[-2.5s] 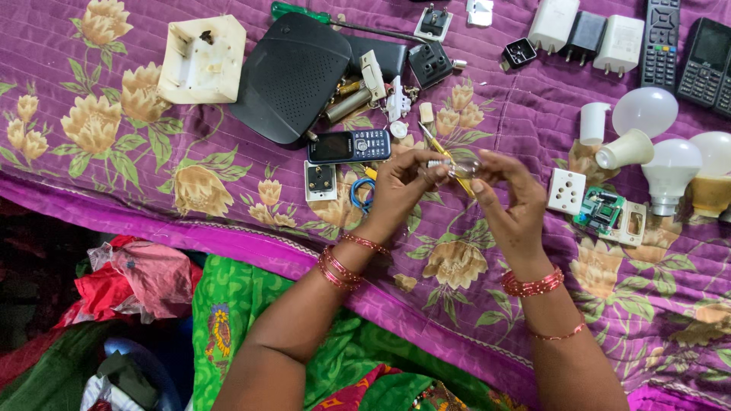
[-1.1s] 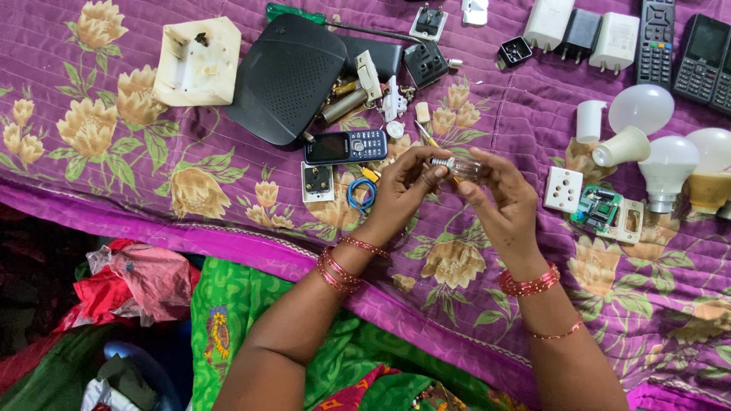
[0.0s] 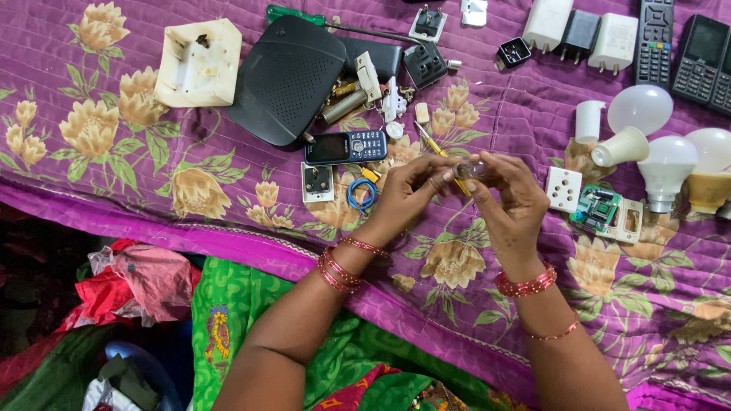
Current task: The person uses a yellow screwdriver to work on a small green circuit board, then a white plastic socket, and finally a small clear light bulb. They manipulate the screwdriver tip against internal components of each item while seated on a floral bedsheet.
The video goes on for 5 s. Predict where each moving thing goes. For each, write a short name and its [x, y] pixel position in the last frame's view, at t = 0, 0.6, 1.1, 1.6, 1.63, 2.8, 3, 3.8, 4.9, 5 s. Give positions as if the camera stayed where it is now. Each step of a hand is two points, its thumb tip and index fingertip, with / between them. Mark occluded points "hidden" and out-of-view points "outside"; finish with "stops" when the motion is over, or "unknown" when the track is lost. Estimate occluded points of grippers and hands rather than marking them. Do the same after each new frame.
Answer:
small clear light bulb: [469, 170] [467, 174] [452, 161] [461, 163] [461, 163] outside [688, 127] [546, 109] [543, 121] [543, 121]
left hand: [450, 177]/[460, 162] [449, 174]/[463, 162] [431, 159]/[451, 147] [440, 169]/[460, 144] [441, 169]/[460, 144] [425, 158]/[434, 147] [425, 158]/[436, 148] outside/[522, 408] [507, 280]/[544, 274] [421, 125]/[440, 94]
right hand: [470, 183]/[481, 155] [459, 189]/[471, 162] [472, 183]/[479, 158] [480, 175]/[483, 159] [479, 175]/[484, 158] outside [701, 152]/[710, 154] [561, 121]/[565, 126] [467, 178]/[474, 170] [466, 186]/[471, 175]

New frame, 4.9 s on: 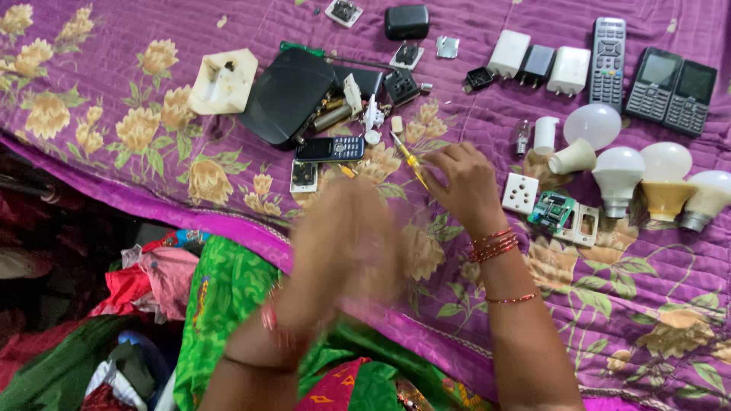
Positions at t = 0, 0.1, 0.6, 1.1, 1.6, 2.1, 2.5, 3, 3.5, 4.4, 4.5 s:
white rectangular plastic switch: [352, 94] [352, 94] [368, 87] [402, 151] [398, 151] [400, 154] [400, 155] [395, 151] [385, 146] [359, 145] [359, 145]
left hand: [411, 209]/[422, 187] [370, 109]/[377, 80] [354, 97]/[360, 78] [397, 165]/[399, 154] [393, 162]/[397, 145] [395, 167]/[397, 151] [395, 168]/[396, 149] [386, 165]/[380, 133] [380, 160]/[371, 136] [338, 129]/[364, 121] [339, 130]/[364, 121]
right hand: [423, 167]/[430, 161] [422, 173]/[427, 165] [432, 169]/[433, 162] [404, 150]/[409, 131] [419, 144]/[416, 135] [412, 153]/[415, 141] [412, 156]/[416, 144] [405, 162]/[411, 142] [411, 171]/[419, 163] [409, 178]/[406, 165] [406, 177]/[403, 165]

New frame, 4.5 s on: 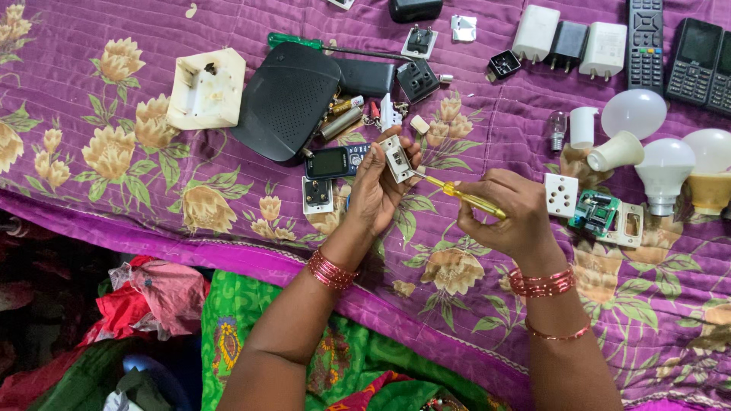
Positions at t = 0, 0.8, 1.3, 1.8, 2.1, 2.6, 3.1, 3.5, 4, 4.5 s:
white rectangular plastic switch: [396, 159] [399, 162] [399, 163] [400, 163] [401, 163] [401, 163] [405, 166] stops
left hand: [373, 145]/[399, 129] [382, 150]/[401, 131] [381, 151]/[403, 131] [384, 150]/[404, 132] [385, 151]/[405, 133] [385, 151]/[405, 132] [390, 148]/[417, 137] [395, 149]/[422, 138] [391, 149]/[416, 137] [391, 150]/[416, 137]
right hand: [463, 200]/[461, 188] [458, 206]/[454, 194] [458, 208]/[455, 195] [458, 208]/[455, 197] [456, 206]/[454, 197] [459, 208]/[457, 195] [480, 193]/[475, 177] [463, 194]/[464, 184] [452, 199]/[453, 188] [450, 198]/[454, 187]

